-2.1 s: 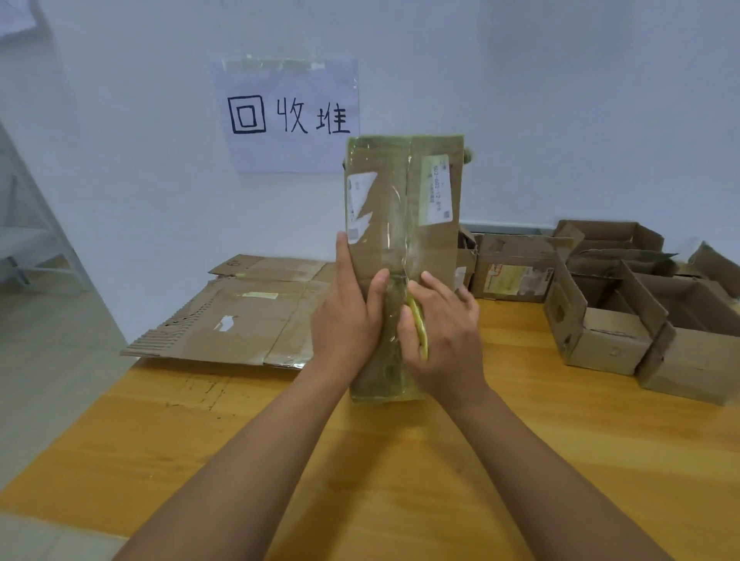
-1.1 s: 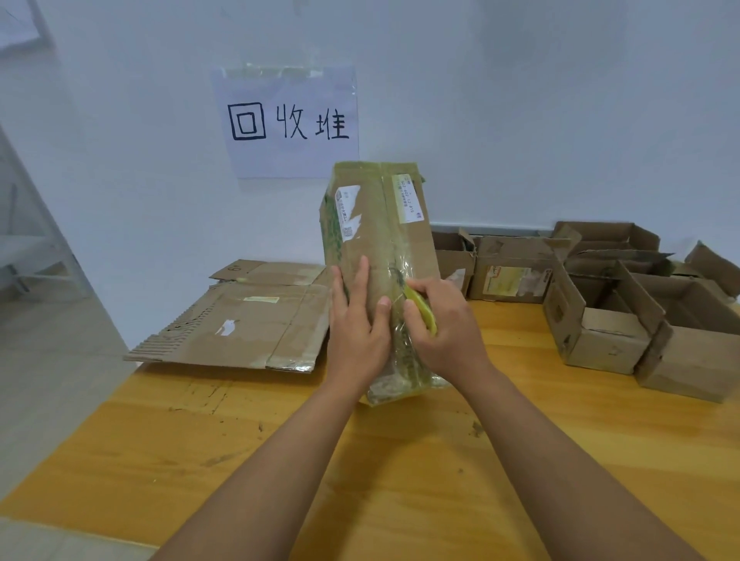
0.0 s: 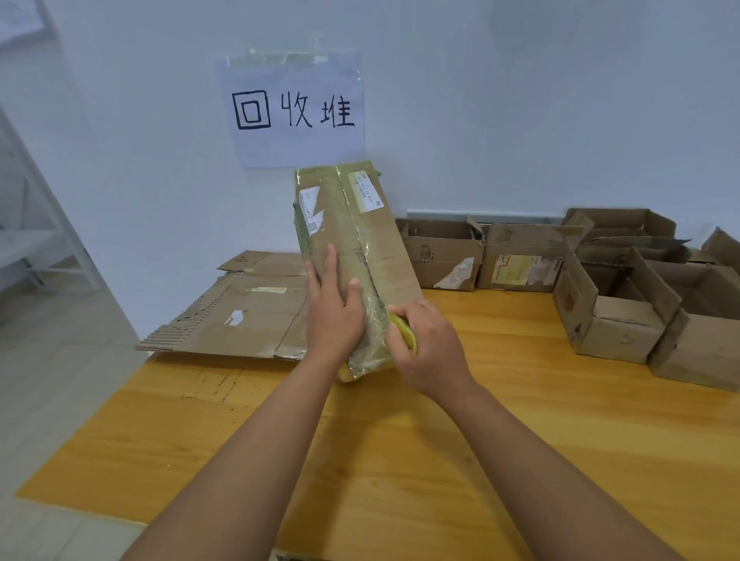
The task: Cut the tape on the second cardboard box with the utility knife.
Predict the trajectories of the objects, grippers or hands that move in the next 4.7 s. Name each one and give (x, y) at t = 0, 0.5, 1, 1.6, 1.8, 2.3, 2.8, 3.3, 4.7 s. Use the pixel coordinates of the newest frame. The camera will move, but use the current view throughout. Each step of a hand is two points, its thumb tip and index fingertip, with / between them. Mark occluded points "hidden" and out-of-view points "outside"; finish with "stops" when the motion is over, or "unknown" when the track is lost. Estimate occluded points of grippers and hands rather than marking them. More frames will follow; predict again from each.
taped cardboard box with green tree print: (357, 266) (357, 268) (360, 269) (350, 272) (351, 268) (371, 249) (421, 362) (430, 354) (455, 341)
yellow utility knife: (404, 331) (410, 351) (418, 371) (452, 362) (425, 310) (474, 279) (559, 301) (591, 310) (676, 340)
left hand: (354, 276)/(329, 241) (349, 273)/(325, 240) (348, 273)/(325, 241) (335, 273)/(318, 247) (350, 276)/(337, 247) (390, 269)/(359, 229) (494, 352)/(482, 343) (500, 319)/(484, 316) (543, 334)/(570, 289)
right hand: (393, 327)/(389, 317) (399, 348)/(394, 337) (408, 365)/(400, 355) (439, 352)/(437, 320) (392, 306)/(408, 282) (419, 301)/(463, 274) (517, 340)/(530, 302) (532, 337)/(556, 293) (683, 305)/(637, 325)

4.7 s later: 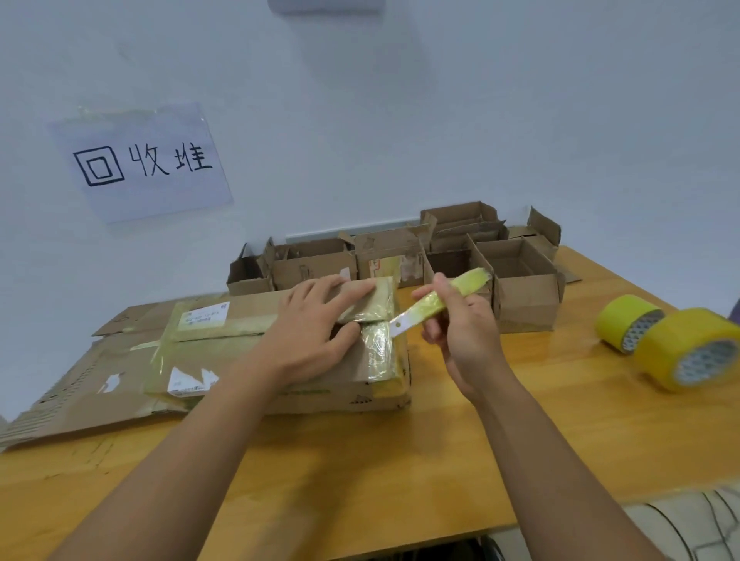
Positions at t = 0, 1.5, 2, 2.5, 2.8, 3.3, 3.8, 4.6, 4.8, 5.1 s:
taped cardboard box with green tree print: (283, 345) (289, 354) (284, 357) (288, 355) (292, 349) (290, 334) (296, 328) stops
yellow utility knife: (437, 302) (415, 296) (408, 273) (440, 259) (427, 292) (437, 274) (408, 290) (437, 318) (435, 316) (431, 310)
left hand: (354, 321)/(372, 280) (370, 332)/(370, 299) (369, 334)/(369, 302) (360, 310)/(365, 295) (367, 304)/(367, 292) (365, 303)/(350, 304) (388, 314)/(358, 291) (405, 344)/(363, 292) (393, 342)/(367, 289) (393, 340)/(366, 289)
right hand: (437, 275)/(410, 297) (401, 269)/(396, 300) (397, 252)/(394, 281) (437, 235)/(429, 254) (426, 262)/(410, 283) (433, 262)/(420, 245) (392, 279)/(388, 261) (427, 315)/(424, 297) (425, 314)/(422, 294) (420, 308)/(416, 289)

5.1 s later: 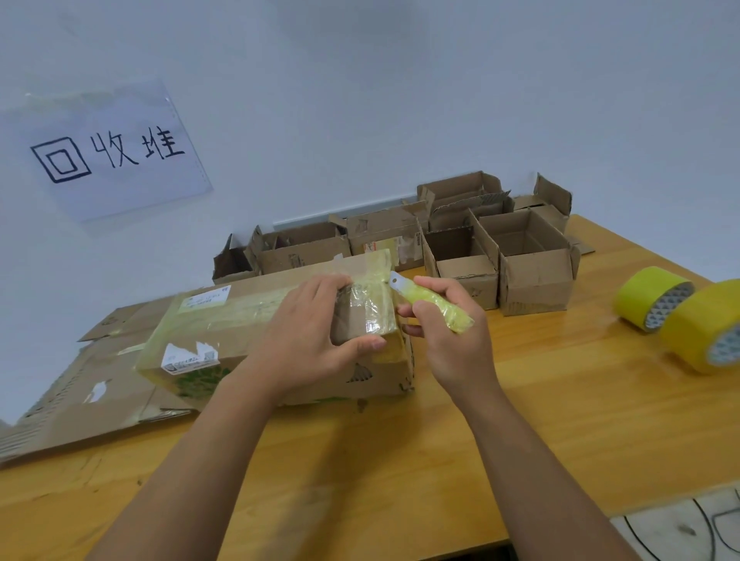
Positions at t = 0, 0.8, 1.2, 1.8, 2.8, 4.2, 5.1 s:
taped cardboard box with green tree print: (281, 331) (281, 333) (276, 336) (283, 345) (341, 389) (321, 395) (325, 389)
yellow utility knife: (430, 302) (451, 323) (408, 286) (415, 271) (404, 369) (471, 351) (506, 392)
left hand: (387, 340)/(356, 281) (392, 337)/(356, 274) (392, 326)/(357, 264) (200, 307)/(173, 291) (338, 412)/(339, 358) (412, 374)/(419, 317) (427, 389)/(445, 344)
right hand: (417, 300)/(412, 278) (442, 324)/(419, 314) (384, 278)/(378, 248) (384, 271)/(399, 250) (357, 397)/(387, 346) (437, 394)/(448, 326) (501, 371)/(490, 366)

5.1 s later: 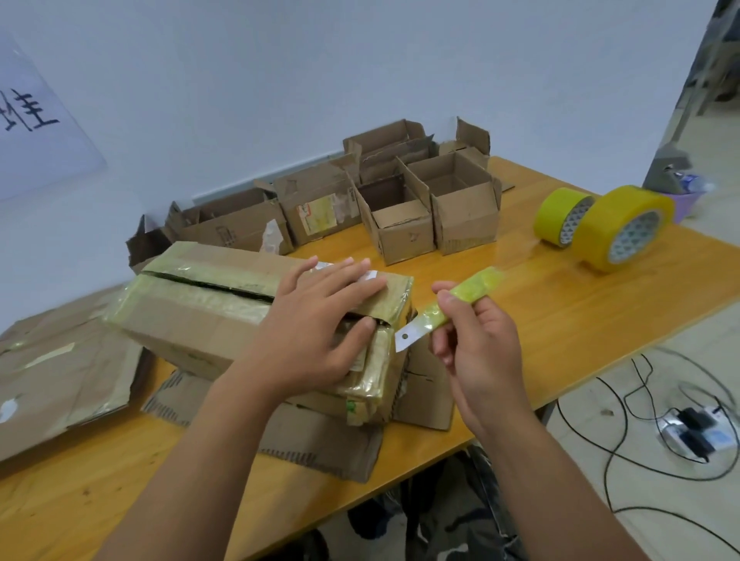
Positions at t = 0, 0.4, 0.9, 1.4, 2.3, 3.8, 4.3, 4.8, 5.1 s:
taped cardboard box with green tree print: (272, 341) (264, 346) (265, 353) (263, 354) (264, 352) (259, 353) (258, 343) stops
yellow utility knife: (446, 309) (438, 305) (430, 295) (420, 291) (411, 285) (416, 281) (435, 269) (434, 256) (409, 248)
left hand: (374, 320)/(386, 278) (359, 320)/(374, 280) (353, 313)/(369, 278) (351, 312)/(370, 280) (360, 294)/(371, 266) (360, 284)/(335, 290) (355, 287)/(348, 249) (363, 289)/(355, 226) (370, 284)/(362, 223)
right hand: (441, 291)/(429, 286) (430, 285)/(416, 286) (422, 278)/(411, 284) (411, 273)/(401, 282) (400, 269)/(393, 280) (408, 268)/(409, 288) (433, 258)/(422, 272) (418, 254)/(405, 239) (393, 244)/(382, 223)

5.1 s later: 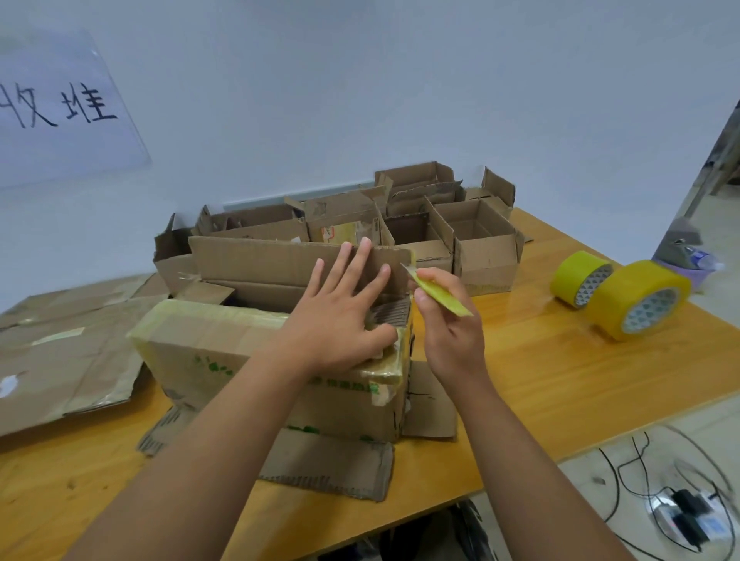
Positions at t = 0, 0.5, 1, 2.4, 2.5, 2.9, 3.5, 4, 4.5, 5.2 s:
taped cardboard box with green tree print: (280, 359) (282, 359) (283, 361) (282, 359) (282, 358) (283, 358) (279, 361) (271, 366) (254, 384) (252, 378)
yellow utility knife: (438, 293) (446, 291) (455, 336) (447, 331) (459, 342) (464, 338) (484, 317) (438, 315) (417, 306) (390, 315)
left hand: (394, 321)/(392, 258) (390, 328)/(386, 315) (381, 329)/(376, 326) (379, 314)/(375, 320) (380, 313)/(375, 321) (381, 311)/(377, 319) (375, 311)/(372, 317) (381, 328)/(363, 323) (349, 389)/(353, 359) (366, 431)/(366, 406)
right hand: (422, 286)/(416, 265) (434, 275)/(417, 271) (449, 320)/(434, 318) (440, 323)/(425, 323) (452, 329)/(436, 329) (456, 323)/(441, 321) (500, 296)/(479, 281) (394, 320)/(419, 300) (387, 315)/(408, 287) (356, 338)/(388, 296)

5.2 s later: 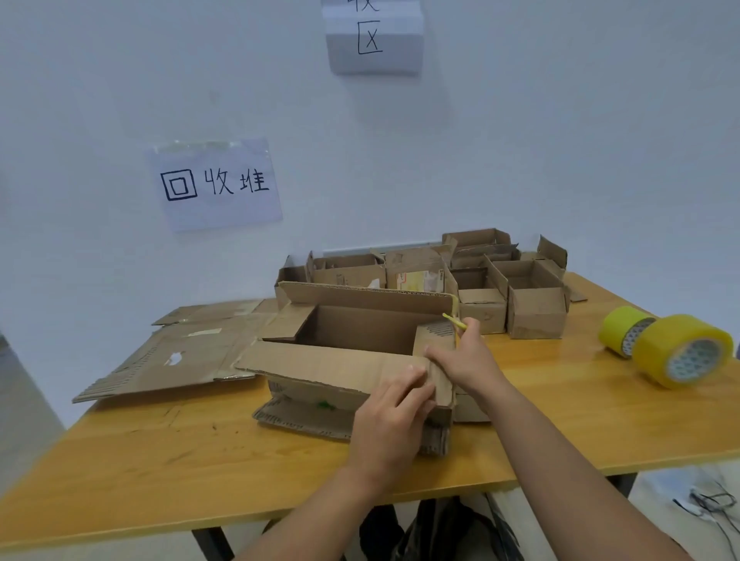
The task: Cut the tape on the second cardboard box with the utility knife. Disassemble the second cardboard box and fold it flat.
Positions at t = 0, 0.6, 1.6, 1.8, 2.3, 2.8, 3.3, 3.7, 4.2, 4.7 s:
taped cardboard box with green tree print: (353, 361) (345, 363) (353, 360) (356, 364) (354, 364) (353, 365) (383, 365) (382, 341) (312, 310) (288, 328)
yellow utility knife: (456, 323) (455, 331) (452, 346) (481, 386) (478, 414) stops
left hand: (433, 405)/(433, 388) (287, 344)/(241, 328) (263, 401)/(252, 355) (268, 412)/(257, 364) (275, 419)/(257, 372) (275, 351)/(264, 337) (299, 364)/(290, 352) (296, 341)/(246, 349) (240, 339)/(157, 333) (177, 347)/(133, 337)
right hand: (427, 345)/(452, 319) (417, 363)/(446, 316) (439, 349)/(444, 333) (480, 378)/(466, 369) (455, 310)/(459, 300) (414, 337)/(430, 318) (453, 353)/(476, 331) (460, 316)/(503, 297) (407, 322)/(450, 297) (384, 322)/(412, 311)

